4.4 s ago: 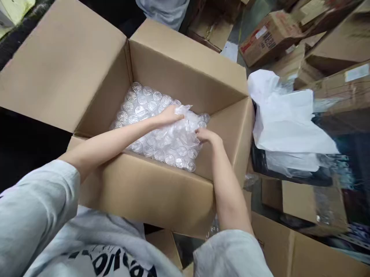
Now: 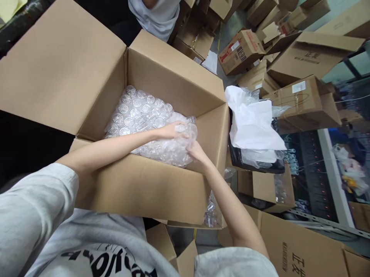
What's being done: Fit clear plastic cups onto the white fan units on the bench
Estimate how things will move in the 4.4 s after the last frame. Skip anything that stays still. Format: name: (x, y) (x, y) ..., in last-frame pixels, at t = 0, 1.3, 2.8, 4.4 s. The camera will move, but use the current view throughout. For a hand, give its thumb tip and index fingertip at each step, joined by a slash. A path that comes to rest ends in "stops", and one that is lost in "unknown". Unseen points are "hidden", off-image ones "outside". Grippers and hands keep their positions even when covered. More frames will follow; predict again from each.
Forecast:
bunch of clear plastic bags: (178, 141) (174, 147) (168, 149) (174, 150)
left hand: (187, 142)/(189, 132) (181, 142)/(181, 137) (174, 147)/(174, 142) (172, 151)/(176, 150)
right hand: (177, 143)/(179, 140) (178, 144)/(179, 144) (175, 155)/(177, 155) (187, 130)/(187, 131)

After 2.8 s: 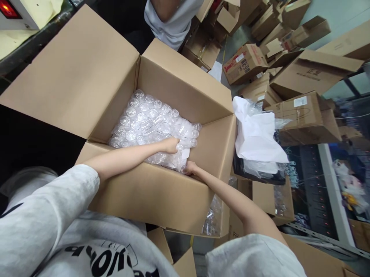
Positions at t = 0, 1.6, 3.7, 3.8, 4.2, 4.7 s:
bunch of clear plastic bags: (172, 154) (178, 155) hidden (171, 141) (156, 122) (166, 129)
left hand: (179, 152)/(178, 147) (177, 156)/(180, 156) unknown
right hand: (178, 160)/(179, 160) (191, 135)/(191, 137) (185, 145)/(186, 147) (187, 135)/(187, 134) (166, 147)/(168, 141) (191, 137)/(196, 141)

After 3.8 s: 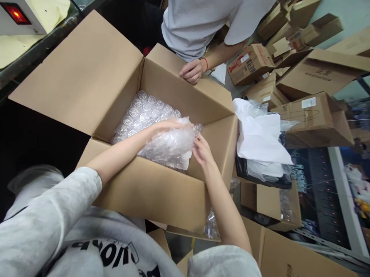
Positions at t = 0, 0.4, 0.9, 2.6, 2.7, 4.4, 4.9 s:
bunch of clear plastic bags: (172, 142) (157, 123) (168, 130) (190, 146) (194, 146) (194, 152) (185, 143)
right hand: (189, 136)/(189, 135) (167, 148)/(170, 142) (193, 138)/(198, 142) (229, 160)/(223, 140) (230, 157)/(222, 141) (261, 140)/(247, 140) (235, 139)/(222, 136)

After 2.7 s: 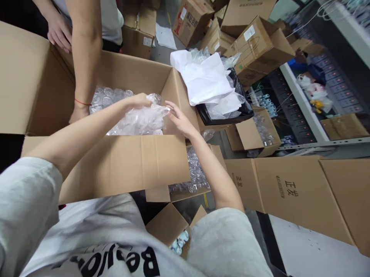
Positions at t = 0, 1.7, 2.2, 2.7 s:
bunch of clear plastic bags: (145, 119) (145, 123) (132, 119) (153, 111)
right hand: (167, 111)/(163, 101) (183, 83)/(181, 90) (174, 95)/(169, 98) (140, 115)/(150, 98)

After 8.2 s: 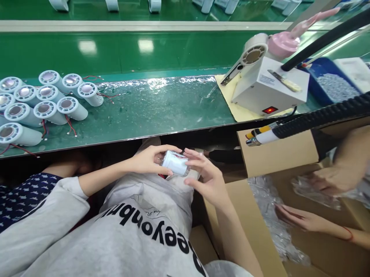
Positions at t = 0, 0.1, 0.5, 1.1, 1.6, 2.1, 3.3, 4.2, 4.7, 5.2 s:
white fan unit: (175, 163) (176, 164) (185, 161) (236, 147) (218, 163) (221, 156) (219, 176) (207, 183) (204, 181) (201, 184)
clear plastic cup: (180, 165) (181, 166) (191, 164) (237, 150) (223, 167) (224, 160) (227, 183) (214, 187) (210, 185) (207, 187)
left hand: (173, 177)/(184, 154) (174, 175)/(183, 152) (183, 172)/(191, 147) (249, 145)/(240, 140) (214, 174)/(225, 153) (224, 161)/(224, 146) (216, 184)/(208, 159) (194, 196)/(225, 175) (191, 195)/(219, 172) (189, 198)/(217, 174)
right hand: (182, 174)/(184, 169) (178, 178)/(180, 165) (189, 175)/(195, 160) (232, 154)/(237, 150) (217, 177)/(225, 167) (226, 168)/(229, 158) (237, 197)/(231, 175) (219, 200)/(219, 178) (228, 187)/(213, 177) (227, 175)/(199, 180)

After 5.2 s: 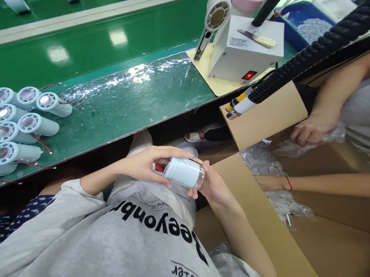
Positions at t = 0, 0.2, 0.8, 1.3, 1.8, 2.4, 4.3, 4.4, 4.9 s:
white fan unit: (183, 172) (183, 172) (183, 172) (182, 170) (183, 171) (178, 171) (63, 64) (42, 64) (42, 64)
clear plastic cup: (189, 174) (189, 174) (189, 173) (186, 171) (187, 173) (182, 172) (65, 67) (46, 67) (46, 67)
left hand: (173, 189)/(195, 159) (173, 188)/(196, 161) (172, 183)/(195, 155) (176, 186)/(188, 156) (171, 187)/(189, 154) (169, 186)/(184, 150) (75, 64)/(63, 43) (38, 54)/(11, 30) (62, 162)/(2, 163)
right hand: (204, 158)/(184, 168) (202, 156)/(178, 175) (199, 173)/(187, 174) (188, 191)/(195, 158) (186, 187)/(185, 163) (188, 187)/(184, 152) (125, 104)/(116, 96) (81, 78)/(77, 75) (9, 141)/outside

